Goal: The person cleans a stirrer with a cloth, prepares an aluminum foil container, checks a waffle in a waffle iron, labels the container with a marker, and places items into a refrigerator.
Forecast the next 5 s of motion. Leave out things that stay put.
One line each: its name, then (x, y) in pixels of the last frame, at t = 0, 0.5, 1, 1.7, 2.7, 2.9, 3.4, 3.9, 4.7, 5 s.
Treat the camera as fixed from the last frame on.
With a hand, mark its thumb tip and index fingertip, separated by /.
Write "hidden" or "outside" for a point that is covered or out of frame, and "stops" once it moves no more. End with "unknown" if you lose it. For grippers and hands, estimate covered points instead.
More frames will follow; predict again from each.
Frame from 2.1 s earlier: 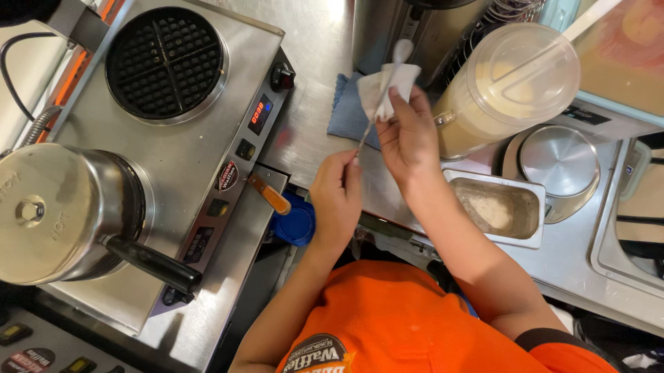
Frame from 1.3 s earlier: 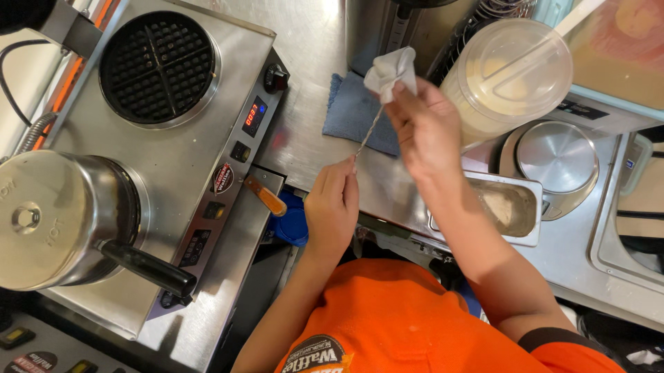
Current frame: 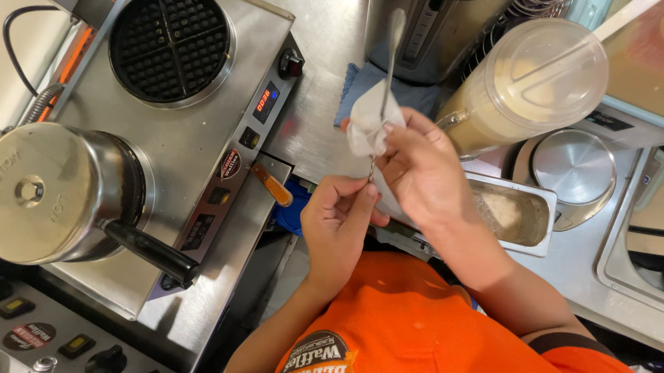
long metal stirring spoon: (377, 142) (382, 130) (390, 133) (414, 168) (400, 175) (400, 171) (392, 175) (385, 171) (380, 178) (357, 190)
white paper tissue: (373, 120) (369, 151) (382, 143) (448, 90) (462, 75) (459, 74) (431, 95) (449, 92) (428, 85) (460, 58)
left hand: (370, 192)/(367, 188) (373, 184)/(364, 185) (379, 197)/(378, 192) (400, 228)/(406, 226) (369, 249)/(385, 253) (370, 247)/(386, 248) (364, 237)/(373, 223) (355, 223)/(346, 189) (336, 241)/(339, 215) (325, 247)/(326, 222)
right hand: (391, 128)/(379, 118) (382, 164)/(377, 153) (400, 149)/(384, 136) (458, 104)/(443, 76) (457, 103)/(456, 84) (461, 99)/(450, 86) (450, 121)/(432, 113) (474, 130)/(455, 85) (439, 103)/(438, 90) (464, 72)/(458, 76)

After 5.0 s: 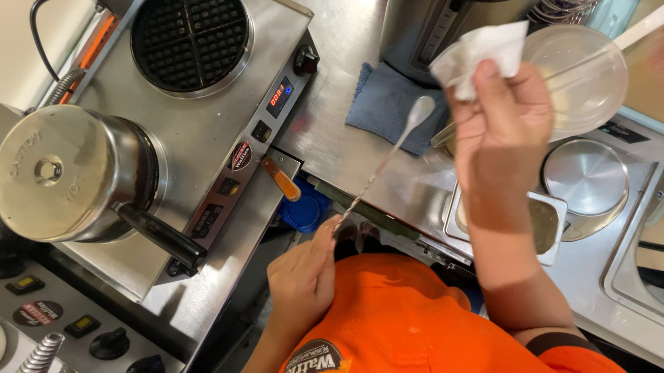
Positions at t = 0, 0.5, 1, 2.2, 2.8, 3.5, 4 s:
long metal stirring spoon: (367, 185) (361, 173) (376, 174) (392, 155) (399, 162) (406, 157) (420, 150)
white paper tissue: (479, 57) (418, 102) (412, 116) (404, 137) (407, 148) (412, 154) (422, 150)
left hand: (331, 240)/(334, 214) (331, 227)/(331, 200) (339, 229)/(341, 201) (356, 214)/(365, 195) (367, 218)/(371, 202) (368, 214)/(369, 203) (377, 228)/(388, 225)
right hand: (483, 72)/(476, 75) (459, 110)/(414, 107) (421, 121)/(416, 120) (408, 143)/(405, 132) (411, 156)/(407, 143) (406, 160)/(406, 155) (423, 156)/(421, 147)

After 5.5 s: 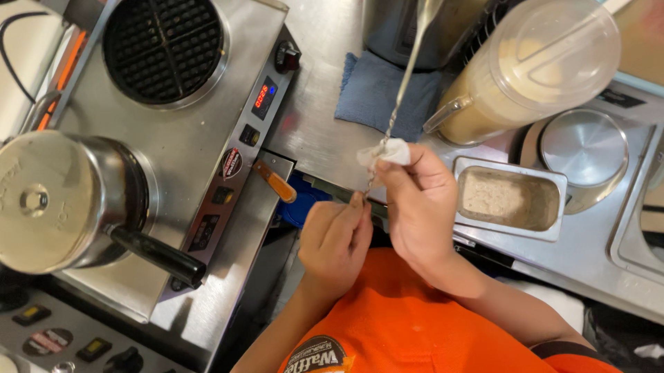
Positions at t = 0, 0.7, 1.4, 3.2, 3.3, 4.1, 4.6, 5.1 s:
long metal stirring spoon: (392, 121) (526, 204) outside outside hidden hidden hidden hidden
white paper tissue: (384, 154) (523, 205) outside outside outside outside hidden hidden
left hand: (366, 202)/(361, 197) (403, 245)/(405, 267) (608, 331)/(591, 350) outside outside unknown
right hand: (384, 165)/(388, 154) (533, 211)/(518, 204) outside outside outside outside outside (553, 251)/(555, 225)

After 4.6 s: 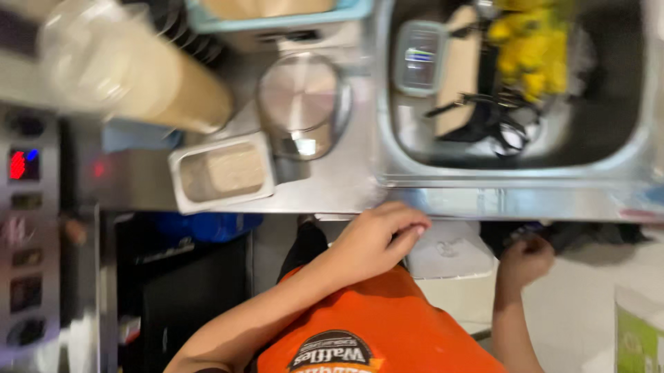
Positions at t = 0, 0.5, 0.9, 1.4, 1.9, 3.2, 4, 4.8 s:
aluminum foil box: hidden (131, 330) (131, 330) (131, 330) (131, 330) hidden (164, 337) (177, 321)
left hand: (419, 228)/(426, 220) (133, 188)/(156, 183) (150, 167)/(172, 170) (138, 211)/(155, 209) outside/(123, 340) outside (152, 349)/(142, 359) (147, 341)/(162, 318)
right hand: (524, 236)/(529, 235) (299, 196)/(297, 172) (272, 166)/(267, 154) (247, 175)/(257, 159) (199, 362)/(174, 364) (117, 334)/(112, 326) (192, 326)/(195, 328) (234, 332)/(225, 305)

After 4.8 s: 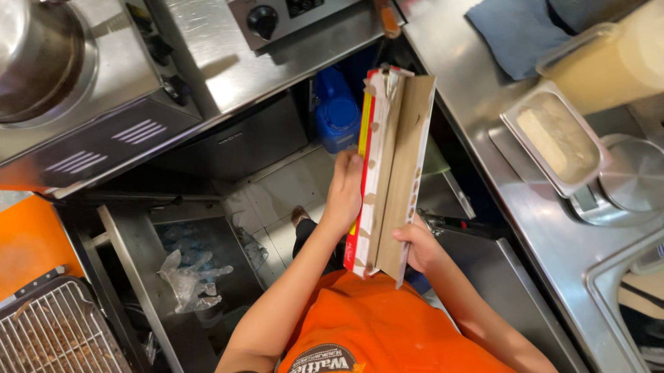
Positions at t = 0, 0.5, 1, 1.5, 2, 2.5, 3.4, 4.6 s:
aluminum foil box: (387, 174) (425, 185) (424, 185) (420, 193) (429, 200) (426, 204) outside (441, 172)
aluminum foil sheet: hidden hidden (418, 180) (368, 185) (329, 166) (349, 186) (568, 159) (347, 182)
left hand: (356, 157)/(363, 154) (407, 197)/(395, 187) (404, 203)/(396, 207) (346, 209)/(335, 211) (249, 161)/(246, 162) (274, 157)/(282, 169) (492, 184)/(484, 188) (272, 157)/(293, 164)
right hand: (396, 231)/(385, 200) (405, 243)/(399, 203) (402, 234)/(382, 208) (402, 239)/(372, 213) (405, 246)/(380, 224) (395, 247)/(397, 210) (661, 173)/(656, 97) (430, 234)/(410, 198)

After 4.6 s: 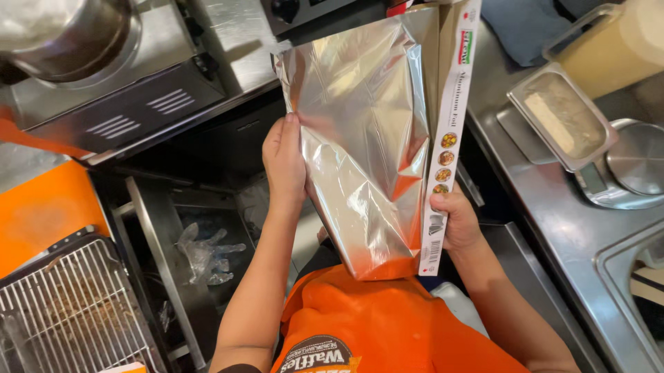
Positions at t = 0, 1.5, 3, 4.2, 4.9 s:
aluminum foil box: (448, 135) (388, 171) (371, 146) (393, 172) (410, 182)
aluminum foil sheet: (358, 145) (336, 159) (329, 153) (353, 201) (364, 207)
left hand: (289, 118)/(308, 127) (277, 120)/(288, 126) (316, 51)/outside (364, 119)/(329, 29) (373, 136)/(359, 66)
right hand: (437, 197)/(418, 167) (399, 171)/(364, 177) (393, 141)/(355, 159) (427, 194)/(396, 166) (445, 207)/(414, 179)

